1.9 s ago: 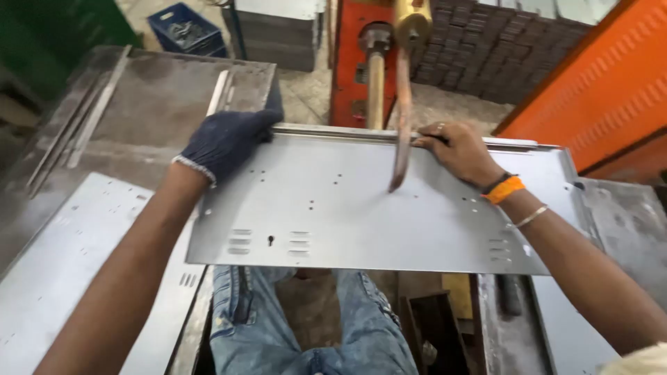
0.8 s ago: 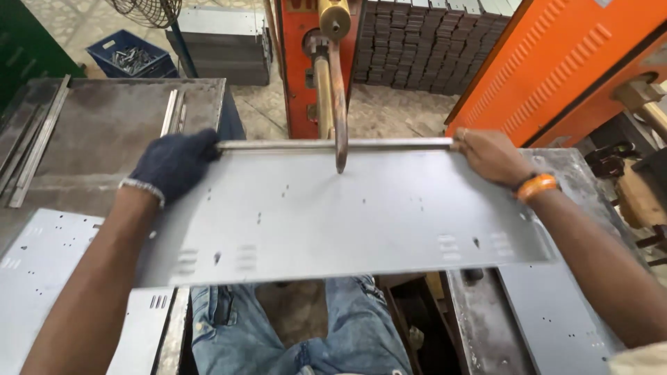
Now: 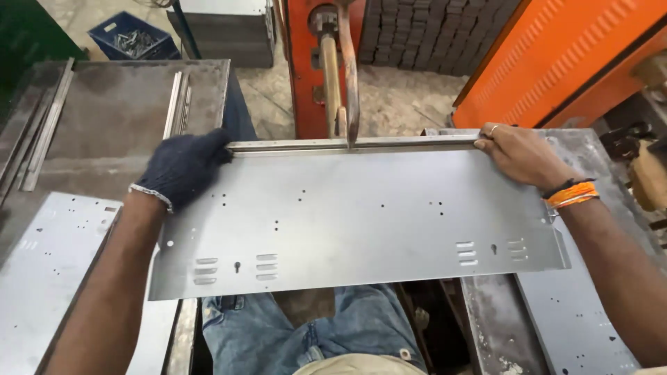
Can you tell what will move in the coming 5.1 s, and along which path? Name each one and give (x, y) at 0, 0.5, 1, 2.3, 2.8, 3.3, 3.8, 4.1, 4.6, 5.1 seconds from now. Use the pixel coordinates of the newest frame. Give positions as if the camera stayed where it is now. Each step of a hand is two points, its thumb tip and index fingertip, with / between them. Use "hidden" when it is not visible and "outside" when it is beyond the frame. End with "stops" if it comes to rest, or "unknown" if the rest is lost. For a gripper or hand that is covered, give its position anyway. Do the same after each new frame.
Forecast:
grey vented sheet-metal panel: (356, 217) (410, 202) (407, 216) (455, 226) (341, 212) (282, 214) (280, 223) (280, 223) (263, 223) (206, 235)
long straight metal bar: (349, 142) (413, 132) (419, 150) (462, 158) (340, 141) (292, 141) (280, 148) (276, 152) (264, 149) (208, 161)
left hand: (220, 156)/(226, 143) (280, 139)/(286, 130) (285, 151)/(288, 146) (323, 125)/(328, 120) (198, 133)/(195, 136) (234, 152)/(224, 131) (253, 160)/(253, 153) (251, 165)/(250, 158) (242, 158)/(241, 154) (183, 179)/(187, 166)
right hand: (478, 141)/(487, 141) (431, 136)/(431, 128) (443, 149)/(456, 150) (500, 160)/(504, 156) (404, 144)/(412, 137) (370, 142)/(380, 142) (365, 144)/(385, 150) (362, 148)/(385, 155) (374, 143)/(375, 135) (377, 141)/(376, 142)

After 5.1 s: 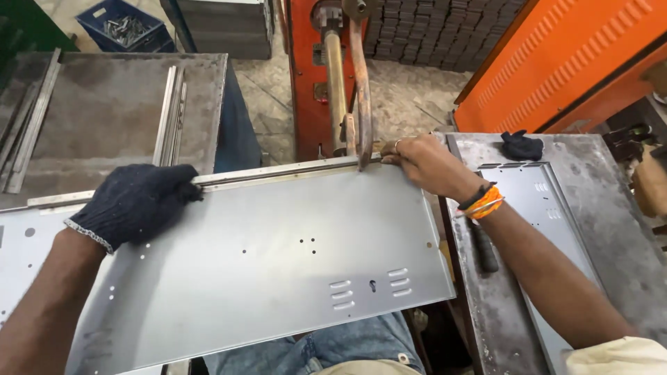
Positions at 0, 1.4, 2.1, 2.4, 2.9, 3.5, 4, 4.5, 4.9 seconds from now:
grey vented sheet-metal panel: (214, 266) (291, 338) (279, 344) (249, 357) outside (112, 351) (112, 351) hidden hidden
grey vented sheet-metal panel: (547, 260) (547, 260) (547, 260) (547, 260) (547, 260) (547, 260) (547, 260) (631, 275) outside
long straight metal bar: (214, 179) (295, 269) (367, 271) (429, 213) (231, 230) (317, 254) (538, 265) (588, 259) outside
left hand: (186, 197)/(190, 182) (286, 291)/(274, 272) (273, 308)/(263, 282) (232, 291)/(230, 291) outside (321, 250)/(331, 258) (447, 278)/(445, 270) (454, 278)/(456, 280) (525, 245)/(522, 229)
right hand: (394, 157)/(392, 157) (348, 283)/(354, 253) (404, 274)/(409, 258) (475, 291)/(481, 286) (307, 272)/(310, 285) (359, 307)/(369, 284) (527, 272)/(537, 279) (585, 258)/(589, 256) outside

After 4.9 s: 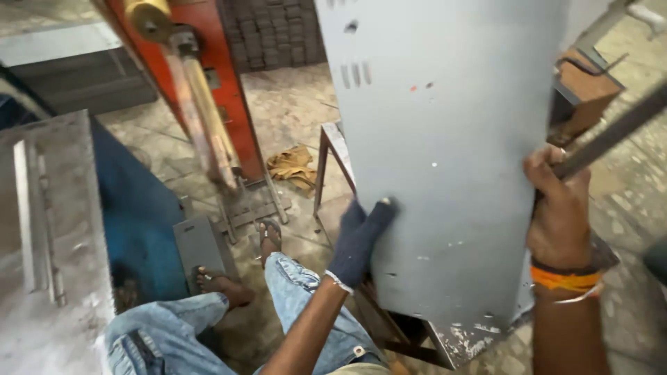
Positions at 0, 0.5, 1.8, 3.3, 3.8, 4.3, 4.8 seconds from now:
grey vented sheet-metal panel: (443, 146) (298, 259) (108, 211) outside (142, 219) (167, 215) (193, 203)
long straight metal bar: (610, 135) hidden (202, 158) (230, 127) (203, 129) (197, 134) (183, 134)
thin narrow metal strip: hidden hidden hidden (63, 342) outside (155, 196) (178, 146)
left hand: (381, 201)/(380, 187) (235, 322)/(239, 306) (211, 270)/(207, 246) outside outside outside outside
right hand: (516, 165)/(518, 174) (502, 164)/(467, 155) (214, 157)/(229, 140) (249, 126)/(251, 122) (219, 125)/(231, 124) (213, 125)/(218, 127) (222, 128)/(219, 123)

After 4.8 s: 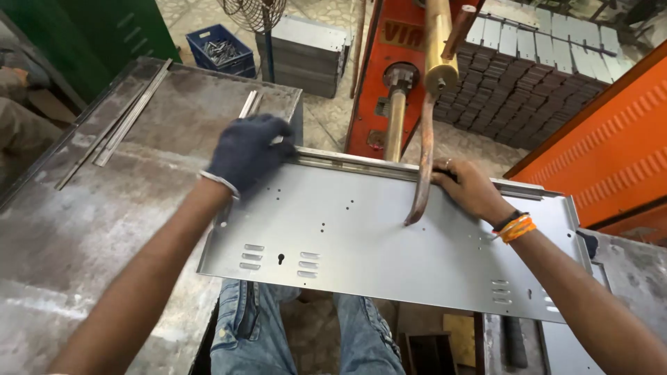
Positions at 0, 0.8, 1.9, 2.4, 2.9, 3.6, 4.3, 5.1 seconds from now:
grey vented sheet-metal panel: (396, 231) (397, 230) (396, 234) (390, 277) (393, 294) (446, 301) (452, 309) (515, 339)
long straight metal bar: (412, 170) (406, 166) (406, 166) (405, 201) (404, 215) (468, 227) (477, 236) (534, 263)
thin narrow metal strip: (401, 176) (396, 172) (404, 173) (403, 208) (402, 223) (460, 233) (470, 242) (527, 268)
left hand: (290, 147)/(283, 133) (263, 132)/(275, 128) (289, 150)/(297, 147) (279, 184)/(285, 174) (276, 201)/(281, 190) (334, 199)/(343, 191) (339, 205)/(343, 200) (399, 179)/(394, 184)
right hand: (434, 177)/(430, 170) (434, 177)/(439, 176) (524, 192)/(524, 183) (534, 226)/(537, 228) (534, 247)/(536, 245) (486, 236)/(492, 232) (492, 243)/(493, 240) (555, 275)/(556, 269)

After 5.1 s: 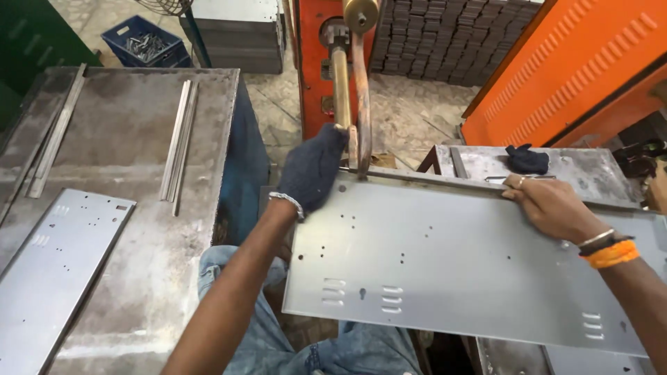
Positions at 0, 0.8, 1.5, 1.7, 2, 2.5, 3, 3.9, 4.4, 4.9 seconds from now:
grey vented sheet-metal panel: (479, 260) (440, 246) (308, 253) (289, 253) (268, 250) (261, 240) (216, 267) (210, 322) (257, 370) outside
long straight metal bar: (485, 185) (440, 170) (319, 168) (302, 168) (278, 168) (277, 171) (228, 177) (224, 219) (277, 271) (279, 287)
thin narrow metal strip: (479, 192) (435, 176) (319, 175) (302, 176) (277, 175) (277, 177) (228, 186) (224, 226) hidden hidden
left hand: (339, 133)/(337, 139) (301, 144)/(308, 138) (245, 184)/(227, 164) (276, 184)/(266, 175) (253, 181)/(252, 172) (253, 181)/(251, 177) (203, 193)/(206, 188) (196, 237)/(191, 231) (265, 278)/(261, 268) (263, 315)/(250, 293)
right hand: (509, 192)/(509, 187) (469, 173)/(464, 161) (399, 165)/(410, 164) (396, 166)/(407, 166) (378, 167)/(398, 170) (380, 172)/(396, 175) (400, 166)/(392, 158) (416, 198)/(391, 179) (373, 294)/(369, 252) (339, 270)/(342, 264)

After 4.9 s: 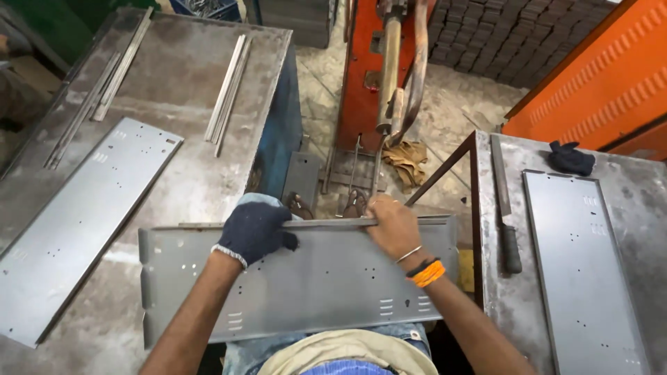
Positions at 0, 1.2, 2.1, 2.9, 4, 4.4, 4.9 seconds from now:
grey vented sheet-metal panel: (300, 279) (289, 293) (126, 322) (239, 192) stops
grey vented sheet-metal panel: (584, 276) (584, 276) (584, 276) (584, 276) (614, 243) (654, 108) (451, 186)
long straight metal bar: (313, 223) (342, 230) (345, 200) (538, 313) outside outside (662, 210)
left hand: (297, 243)/(288, 221) (295, 248)/(294, 233) (82, 292)/(78, 281) (463, 234)/(459, 223) (507, 241)/(503, 229) (497, 215)/(487, 205) (419, 223)/(430, 201)
right hand: (369, 221)/(373, 215) (395, 234)/(396, 224) (416, 231)/(418, 224) (498, 274)/(509, 268) (632, 294)/(651, 304) outside unknown

